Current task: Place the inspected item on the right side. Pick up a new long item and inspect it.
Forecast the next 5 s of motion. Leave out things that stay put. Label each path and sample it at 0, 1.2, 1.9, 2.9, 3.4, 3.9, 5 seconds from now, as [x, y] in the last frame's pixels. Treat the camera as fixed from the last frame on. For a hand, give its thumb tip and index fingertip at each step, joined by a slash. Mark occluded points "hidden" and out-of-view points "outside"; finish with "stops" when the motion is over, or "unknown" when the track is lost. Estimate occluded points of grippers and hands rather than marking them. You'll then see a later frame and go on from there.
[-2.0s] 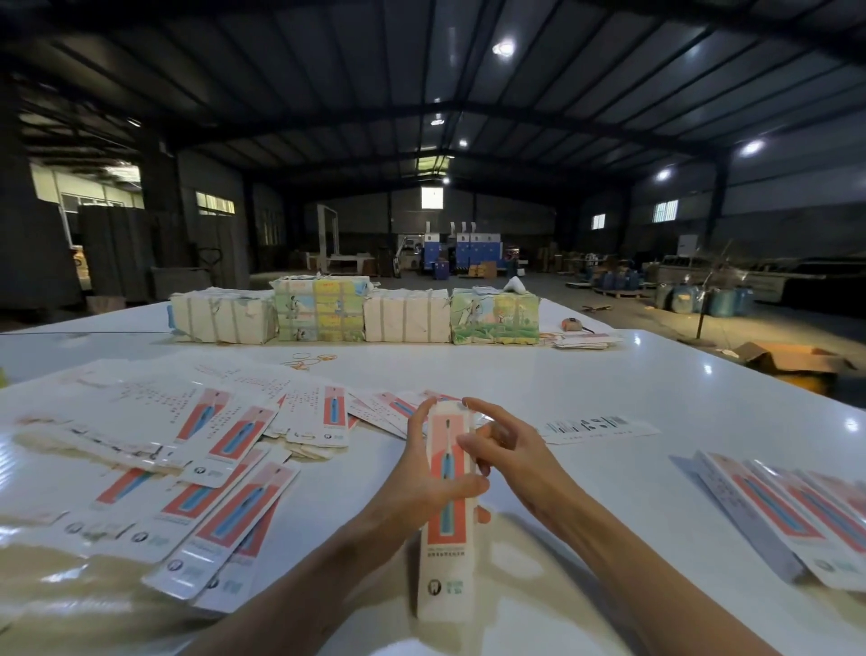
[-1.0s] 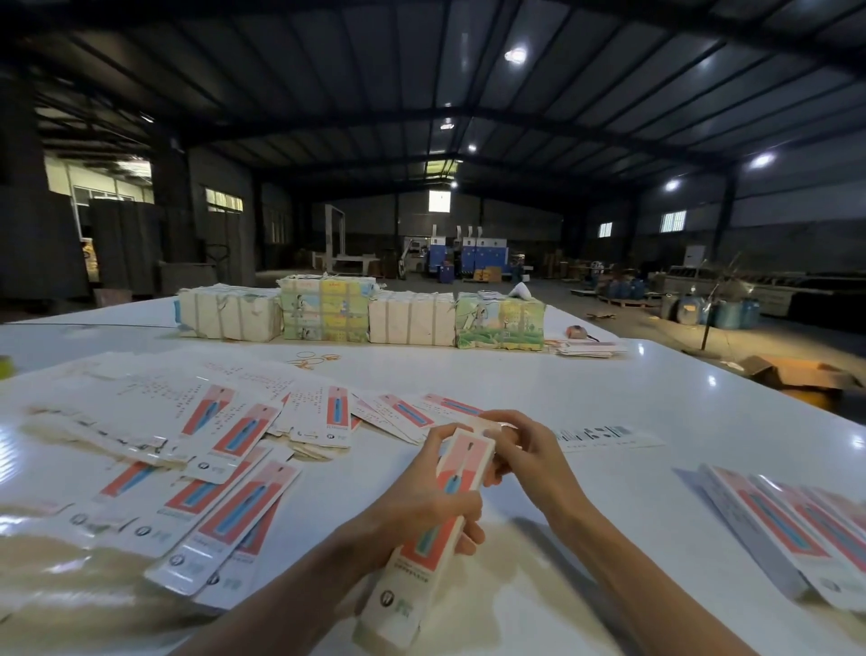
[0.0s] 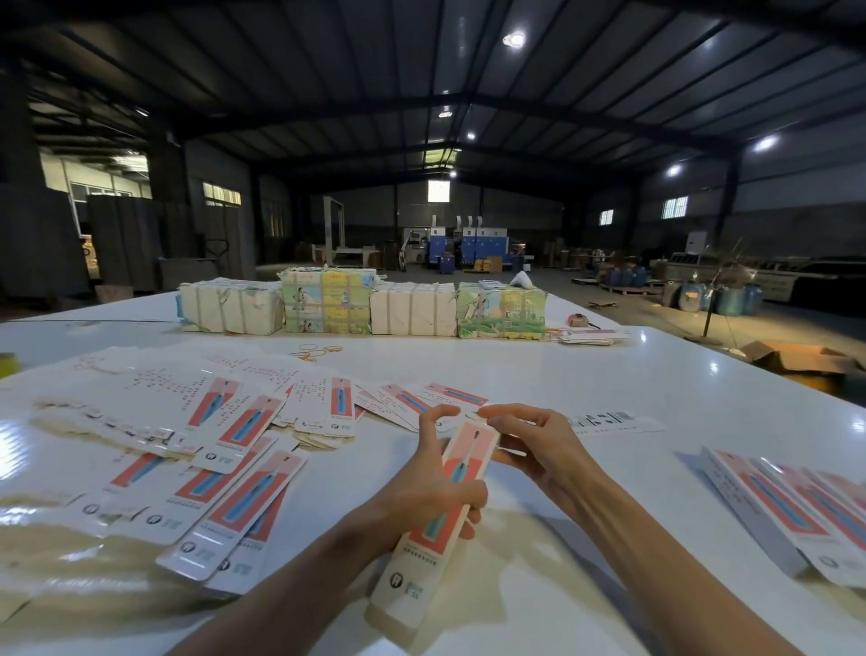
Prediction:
long white carton with red and blue print: [440, 515] [446, 503] [576, 473] [769, 505] stops
long white carton with red and blue print: [241, 509] [241, 509] [238, 507] [247, 501] [312, 451] [464, 458] [455, 496]
left hand: [491, 502]/[467, 407] [484, 478]/[443, 413] [347, 470]/[345, 460] [303, 474]/[299, 461] [329, 441]/[328, 413] [470, 444]/[441, 423] [462, 427]/[492, 460]
right hand: [489, 425]/[478, 419] [472, 428]/[465, 415] [559, 472]/[573, 453] [491, 437]/[493, 426] [481, 465]/[477, 468] [479, 425]/[501, 398] [476, 428]/[491, 437]

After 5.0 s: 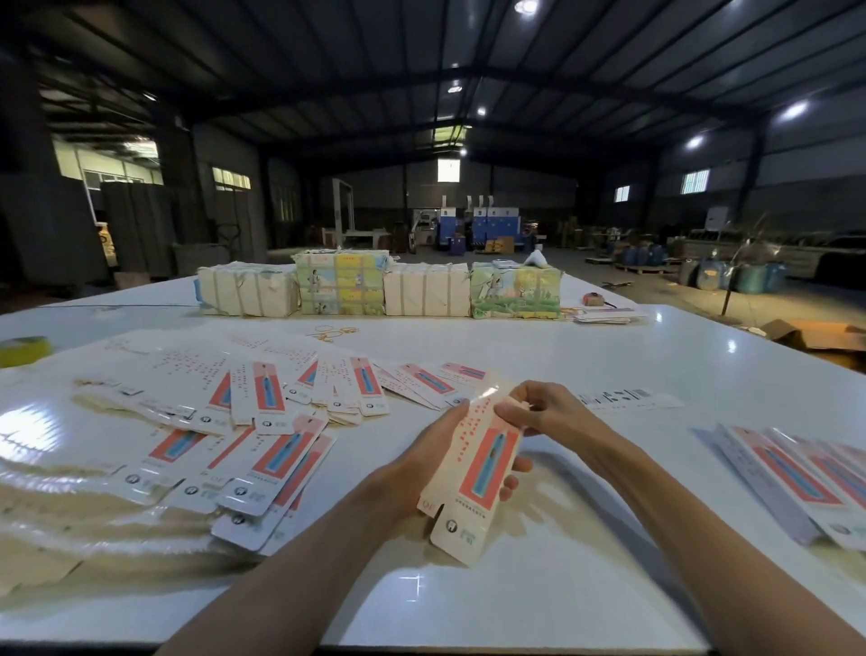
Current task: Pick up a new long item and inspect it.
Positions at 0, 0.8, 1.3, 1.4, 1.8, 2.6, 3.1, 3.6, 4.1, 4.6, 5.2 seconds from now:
long white carton with red and blue print: [478, 467] [481, 457] [484, 445] [488, 454] [477, 467] [470, 484] [465, 476] [468, 482] [469, 489] [463, 479] [465, 473]
left hand: [482, 402]/[511, 434] [489, 400]/[512, 441] [464, 389]/[472, 395] [472, 386]/[455, 368] [509, 452]/[469, 380] [520, 480]/[503, 397] [512, 476]/[491, 386] [515, 485]/[493, 390] [516, 491]/[495, 388] [504, 472]/[488, 382] [506, 470]/[475, 392]
right hand: [495, 404]/[510, 413] [502, 387]/[487, 395] [500, 390]/[503, 362] [496, 396]/[500, 370] [485, 405]/[485, 378] [519, 397]/[502, 389] [521, 364]/[491, 381] [506, 403]/[499, 395] [510, 410]/[501, 403] [499, 409]/[483, 391] [492, 410]/[489, 400]

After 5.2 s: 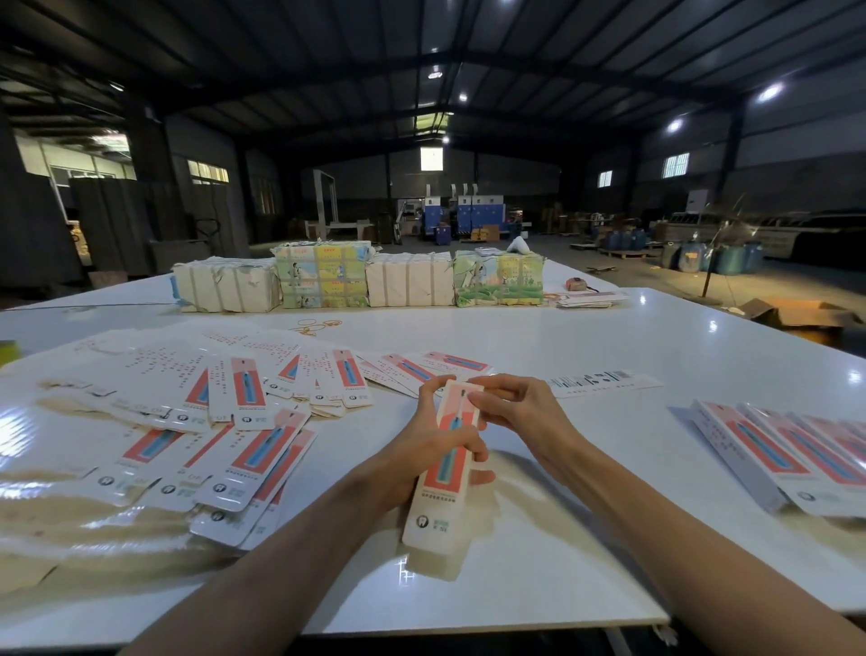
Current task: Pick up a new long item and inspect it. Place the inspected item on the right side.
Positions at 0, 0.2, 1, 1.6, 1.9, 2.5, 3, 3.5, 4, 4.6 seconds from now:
long white carton with red and blue print: [447, 460] [449, 440] [622, 429] [703, 450] [755, 452] stops
long white carton with red and blue print: [257, 454] [257, 454] [253, 469] [288, 462] [340, 452] [437, 434] [473, 437] [467, 442] [477, 440] [464, 422]
long white carton with red and blue print: [241, 390] [241, 390] [241, 390] [289, 372] [304, 383] [333, 403] [356, 419] stops
left hand: [487, 455]/[455, 380] [476, 417]/[426, 369] [286, 441]/[272, 424] [317, 435]/[297, 366] [381, 427]/[354, 345] [445, 397]/[446, 395] [461, 377]/[487, 400] [460, 380]/[495, 410] [481, 377]/[505, 409] [453, 372]/[489, 396]
right hand: [472, 397]/[469, 386] [467, 385]/[470, 365] [617, 430]/[625, 414] [680, 418]/[689, 408] [494, 393]/[500, 374] [487, 379]/[484, 361] [493, 382]/[489, 372] [481, 382]/[495, 388] [499, 379]/[488, 395] [477, 378]/[490, 349]

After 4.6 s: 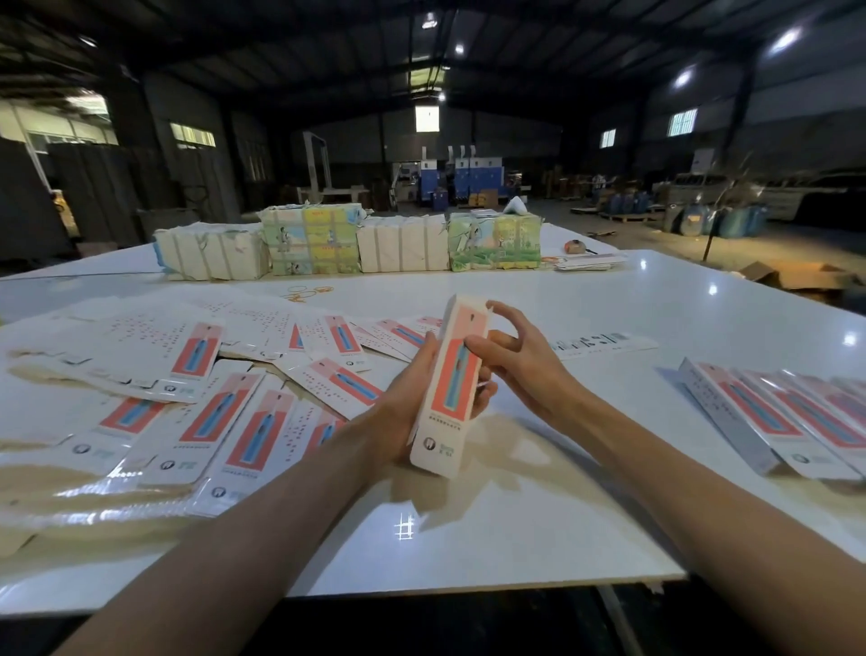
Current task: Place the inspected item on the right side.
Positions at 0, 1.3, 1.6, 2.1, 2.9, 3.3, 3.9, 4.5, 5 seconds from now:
long white carton with red and blue print: [453, 385] [449, 426] [447, 423] [443, 426] [443, 428] [436, 419] [459, 398] [584, 384] [744, 424]
long white carton with red and blue print: [342, 384] [342, 384] [342, 384] [342, 384] [342, 384] [342, 384] [342, 384] [353, 392] [340, 403]
left hand: [443, 335]/[481, 359] [497, 398]/[458, 342] [494, 399]/[462, 338] [492, 407]/[465, 341] [491, 413]/[468, 333] [482, 392]/[445, 333] [439, 331]/[428, 336] [376, 359]/[350, 349] [361, 385]/[345, 348]
right hand: [468, 340]/[481, 311] [457, 371]/[457, 363] [490, 324]/[487, 331] [491, 339]/[475, 338] [489, 348]/[479, 349] [471, 346]/[463, 337] [477, 332]/[482, 322] [566, 391]/[577, 357] [702, 400]/[714, 389]

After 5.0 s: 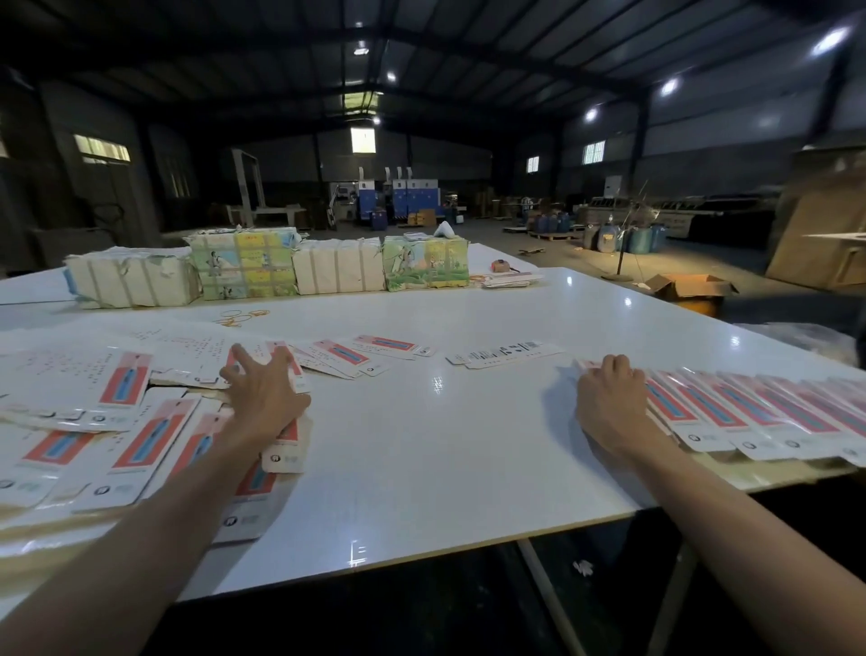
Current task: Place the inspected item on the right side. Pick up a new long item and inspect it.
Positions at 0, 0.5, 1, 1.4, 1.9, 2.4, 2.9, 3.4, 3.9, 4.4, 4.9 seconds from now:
long white carton with red and blue print: [279, 419] [393, 416] [401, 401] [396, 408] [396, 414] [395, 401] [389, 389] [385, 417] [379, 426] [382, 436] [380, 441]
left hand: [300, 402]/[282, 368] [404, 384]/[376, 350] [382, 366]/[403, 373] [393, 362]/[420, 383] [397, 366]/[427, 393] [407, 359]/[427, 391] [383, 352]/[419, 380] [422, 392]/[382, 337] [415, 408]/[389, 361] [425, 418]/[406, 367] [423, 421]/[404, 361]
right hand: [588, 393]/[598, 383] [396, 365]/[403, 332] [417, 366]/[413, 351] [416, 360]/[431, 361] [420, 354]/[417, 376] [430, 340]/[414, 353] [411, 350]/[416, 323] [398, 363]/[408, 333] [398, 365]/[399, 362] [429, 362]/[416, 360] [422, 361]/[416, 360]

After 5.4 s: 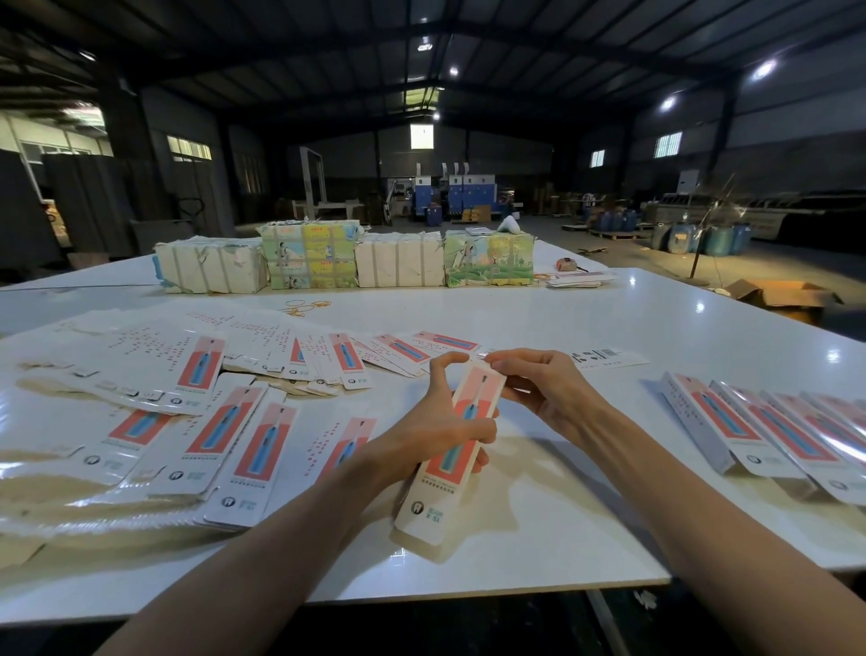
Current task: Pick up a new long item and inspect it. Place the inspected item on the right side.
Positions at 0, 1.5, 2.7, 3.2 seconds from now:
long white carton with red and blue print: [452, 448] [458, 410] [689, 425] [750, 438]
long white carton with red and blue print: [341, 448] [341, 448] [335, 473] [455, 426]
left hand: [494, 435]/[470, 359] [415, 330]/[445, 345] [383, 435]/[342, 368] [458, 369]/[454, 380]
right hand: [495, 371]/[487, 367] [424, 404]/[458, 359] [644, 400]/[643, 375] [460, 366]/[454, 353]

